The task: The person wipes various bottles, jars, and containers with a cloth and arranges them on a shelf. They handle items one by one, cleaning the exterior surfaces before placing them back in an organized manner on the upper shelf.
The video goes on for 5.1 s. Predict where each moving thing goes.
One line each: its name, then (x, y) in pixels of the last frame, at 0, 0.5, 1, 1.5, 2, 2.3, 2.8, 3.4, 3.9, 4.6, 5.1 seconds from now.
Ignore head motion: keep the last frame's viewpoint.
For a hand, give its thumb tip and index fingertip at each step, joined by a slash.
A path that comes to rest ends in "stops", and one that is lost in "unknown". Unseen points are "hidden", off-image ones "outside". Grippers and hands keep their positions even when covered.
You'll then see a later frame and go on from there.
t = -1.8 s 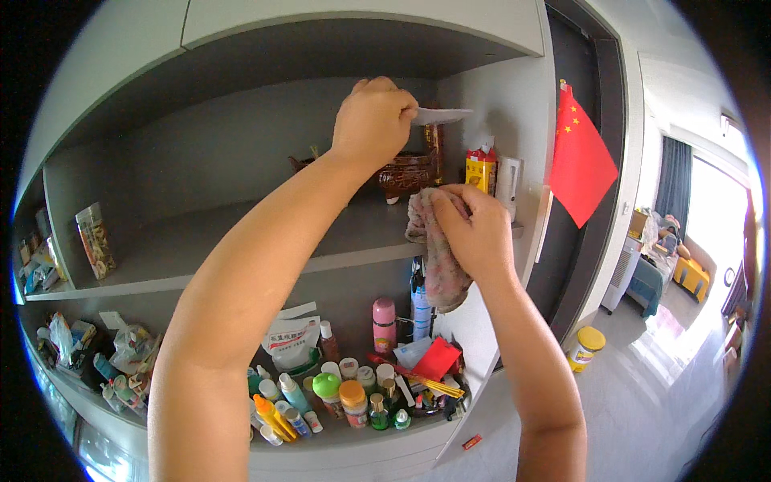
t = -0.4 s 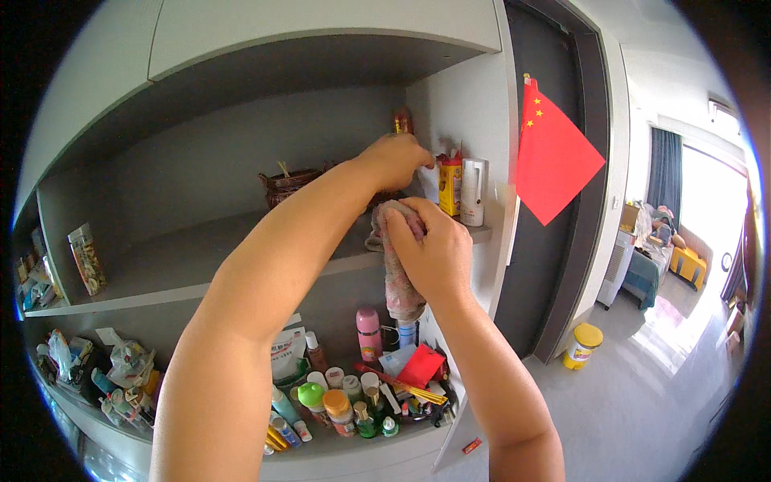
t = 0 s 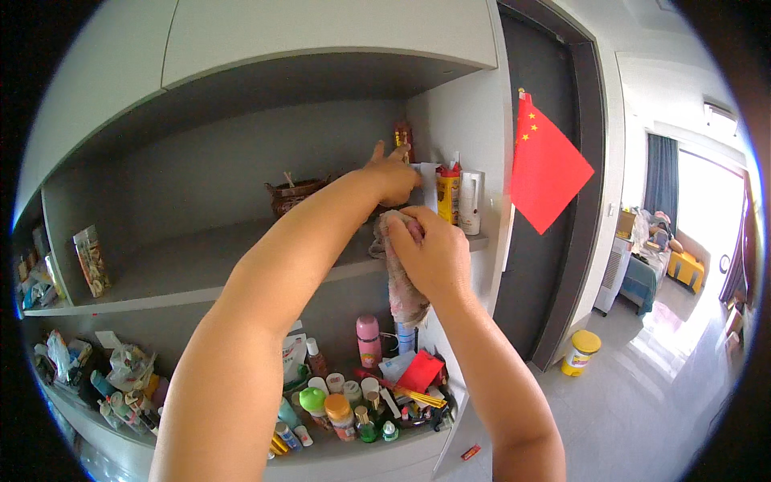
pinkish-grey cleaning cloth: (404, 271) (402, 271) (407, 271) (376, 247) (373, 247) (382, 243) (385, 247) (383, 244) (427, 246) (423, 269) (346, 472)
brown ceramic incense burner with sticks: (295, 196) (295, 196) (295, 196) (289, 202) (312, 199) (323, 197) (313, 196) (314, 198) (331, 197) (317, 201) (317, 201)
left hand: (395, 194)/(417, 185) (398, 188)/(418, 182) (329, 156)/(338, 135) (308, 218)/(292, 207) (329, 212)/(315, 210) (338, 210)/(320, 210) (327, 208)/(308, 205) (331, 201)/(316, 198) (344, 203)/(336, 198) (310, 220)/(274, 182) (265, 481)/(250, 464)
right hand: (392, 222)/(405, 215) (391, 219)/(403, 215) (394, 216)/(403, 212) (340, 211)/(338, 205) (353, 207)/(359, 196) (362, 205)/(368, 193) (354, 214)/(362, 206) (361, 214)/(367, 216) (399, 208)/(403, 205) (415, 222)/(414, 206) (358, 443)/(351, 434)

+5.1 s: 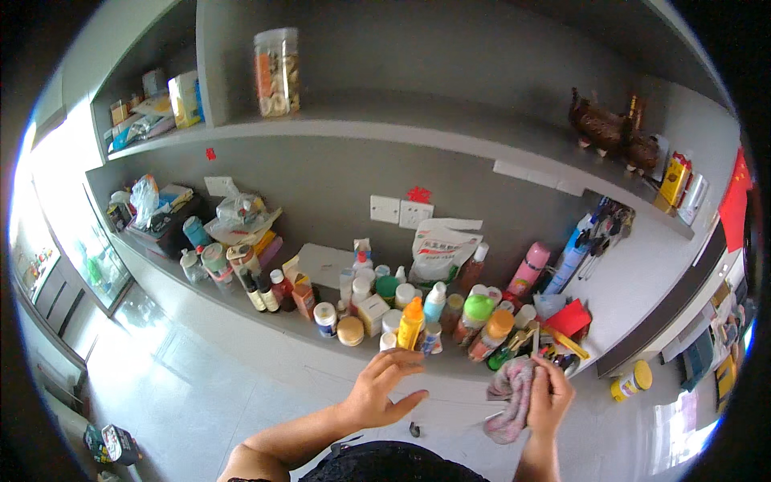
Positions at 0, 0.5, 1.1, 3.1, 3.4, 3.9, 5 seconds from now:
pinkish-grey cleaning cloth: (510, 398) (425, 412) (406, 316) (475, 416) (477, 392) (503, 179) (537, 401)
clear jar with orange label: (277, 74) (277, 74) (299, 70) (292, 73) stops
green frog-lid cream jar: (478, 308) (478, 308) hidden (482, 294) (483, 272) (446, 73) (453, 101)
left hand: (422, 392)/(419, 369) (255, 98)/(228, 74) (322, 98)/(274, 84) (482, 314)/(481, 275) (487, 308)/(479, 239) (459, 109)/(445, 63) (502, 343)/(500, 298)
right hand: (540, 369)/(535, 358) (461, 385)/(460, 374) (434, 297)/(436, 268) (493, 392)/(494, 388) (501, 367)/(504, 358) (479, 106)/(486, 102) (552, 360)/(547, 357)

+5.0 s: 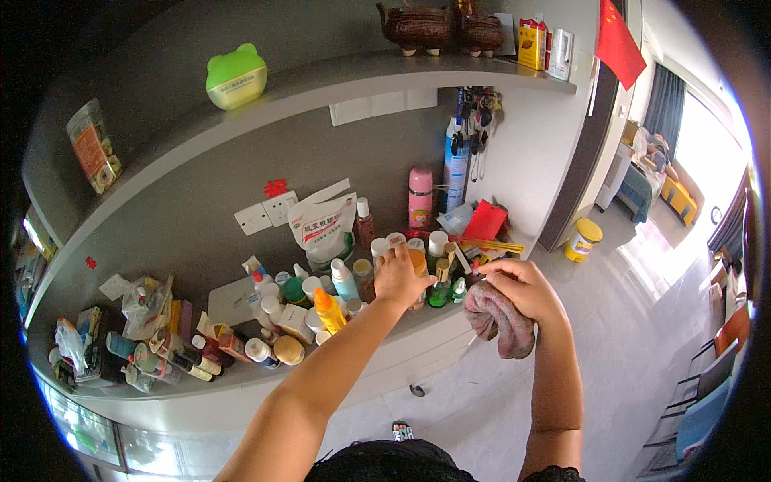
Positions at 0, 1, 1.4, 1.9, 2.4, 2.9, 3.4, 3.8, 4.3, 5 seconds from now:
pinkish-grey cleaning cloth: (498, 318) (420, 266) (431, 271) (483, 280) (439, 338) (430, 338) (439, 350) (384, 348) (303, 361) (267, 325)
golden-orange cream jar: (414, 261) (314, 130) (329, 46) (307, 58) stops
clear jar with orange label: (417, 296) (417, 296) (417, 296) (417, 296) (414, 284) (413, 301) (396, 356) (336, 364) (292, 355) (251, 374)
left hand: (431, 279)/(404, 240) (349, 170)/(289, 85) (337, 63)/(314, 41) (431, 172)/(415, 137) (419, 315)/(396, 300) (414, 331)/(394, 307) (408, 377)/(382, 346) (352, 397)/(340, 357) (276, 357)/(306, 350) (265, 403)/(248, 358)
right hand: (487, 273)/(481, 271) (418, 227)/(424, 225) (431, 233)/(437, 228) (492, 238)/(497, 235) (423, 306)/(439, 266) (411, 311)/(428, 279) (426, 334)/(437, 314) (376, 337)/(375, 316) (299, 358)/(297, 337) (264, 335)/(258, 316)

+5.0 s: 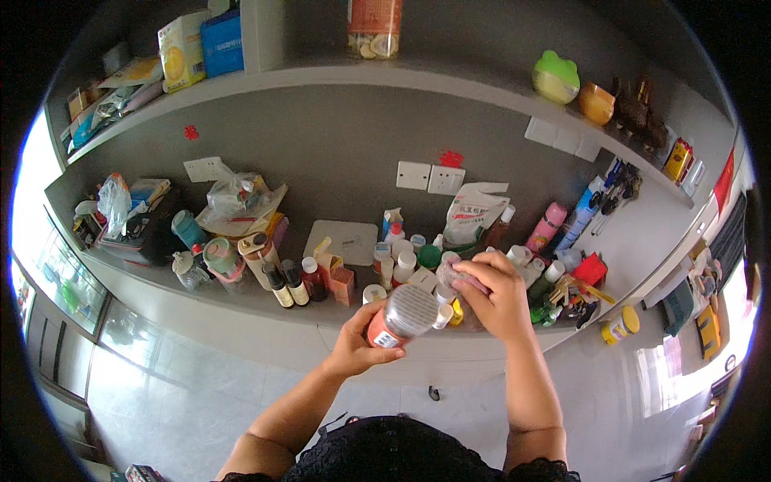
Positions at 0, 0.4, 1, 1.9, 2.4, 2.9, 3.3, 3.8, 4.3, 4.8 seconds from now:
pinkish-grey cleaning cloth: (460, 278) (436, 313) (463, 355) (568, 289) (539, 338) (508, 320) (539, 382) (466, 306) (449, 182) (536, 116)
clear jar with orange label: (399, 319) (392, 306) (326, 196) (323, 11) stops
clear jar with orange label: (513, 284) (513, 284) (513, 284) (513, 284) (513, 284) (511, 283) (515, 336) (425, 317) (337, 78) outside
left hand: (400, 353)/(391, 302) (365, 312)/(403, 296) (347, 260)/(319, 169) (343, 35)/(292, 14) (450, 238)/(428, 192) (468, 362)/(472, 343) (498, 359)/(500, 313) (440, 344)/(425, 285) (359, 95)/(340, 56) outside
right hand: (451, 287)/(454, 267) (433, 308)/(437, 288) (449, 345)/(452, 316) (566, 250)/(573, 227) (542, 300)/(546, 295) (506, 290)/(527, 272) (521, 355)/(534, 304) (461, 300)/(466, 266) (415, 139)/(436, 97) (496, 44)/(508, 46)

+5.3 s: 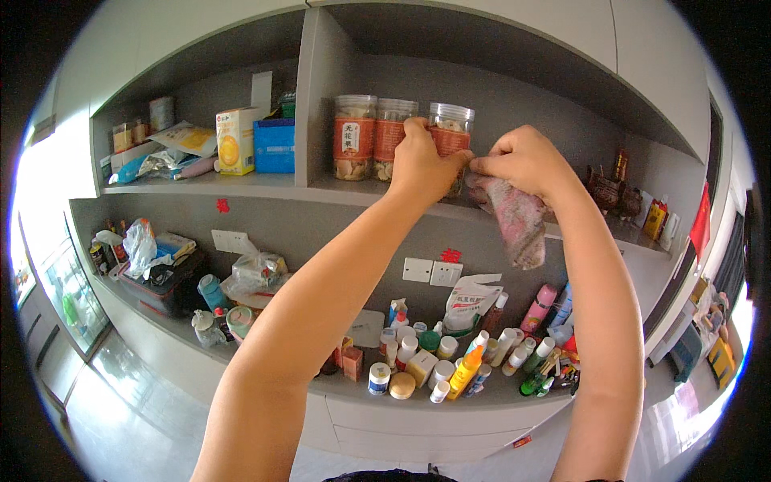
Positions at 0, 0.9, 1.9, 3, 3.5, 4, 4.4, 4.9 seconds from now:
pinkish-grey cleaning cloth: (514, 219) (501, 218) (490, 207) (466, 187) (469, 206) (469, 218) (455, 209) (456, 209)
clear jar with orange label: (354, 137) (356, 121) (362, 124) (361, 122) (362, 127) (366, 126) stops
clear jar with orange label: (449, 145) (433, 142) (431, 139) (430, 139) (433, 129) (434, 133) stops
left hand: (465, 155)/(423, 125) (369, 166)/(365, 139) (371, 175)/(374, 167) (384, 167)/(367, 155) (379, 177)/(382, 170) (388, 185)/(387, 174) (379, 185)/(387, 173) (386, 183)/(396, 154)
right hand: (477, 166)/(494, 165) (455, 179)/(443, 170) (450, 179)/(433, 163) (426, 165)/(438, 156) (437, 168)/(436, 169) (441, 182)/(436, 178) (420, 179)/(406, 171) (422, 178)/(409, 164)

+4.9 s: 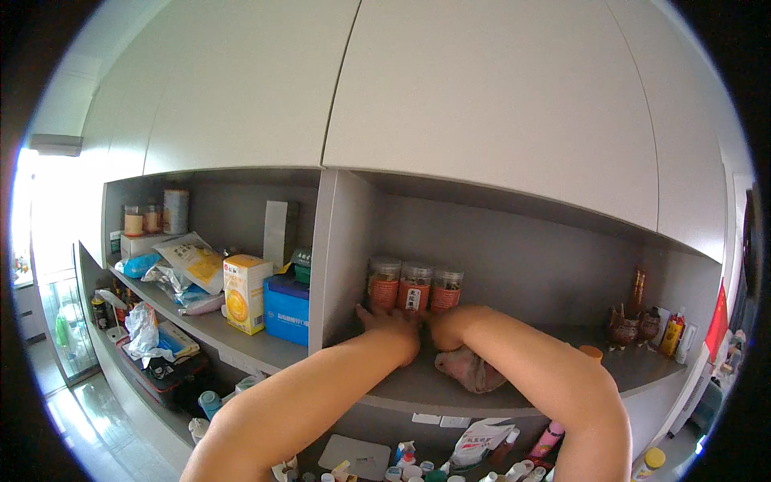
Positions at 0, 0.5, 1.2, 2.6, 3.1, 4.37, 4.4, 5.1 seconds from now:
pinkish-grey cleaning cloth: (470, 370) (460, 364) (455, 364) outside outside outside outside outside
left hand: (398, 348)/(409, 313) (403, 344)/(415, 311) (405, 336)/(402, 311) outside outside outside outside outside
right hand: (436, 341)/(423, 321) (431, 343)/(427, 336) (431, 339)/(429, 334) outside/(512, 463) outside outside outside outside

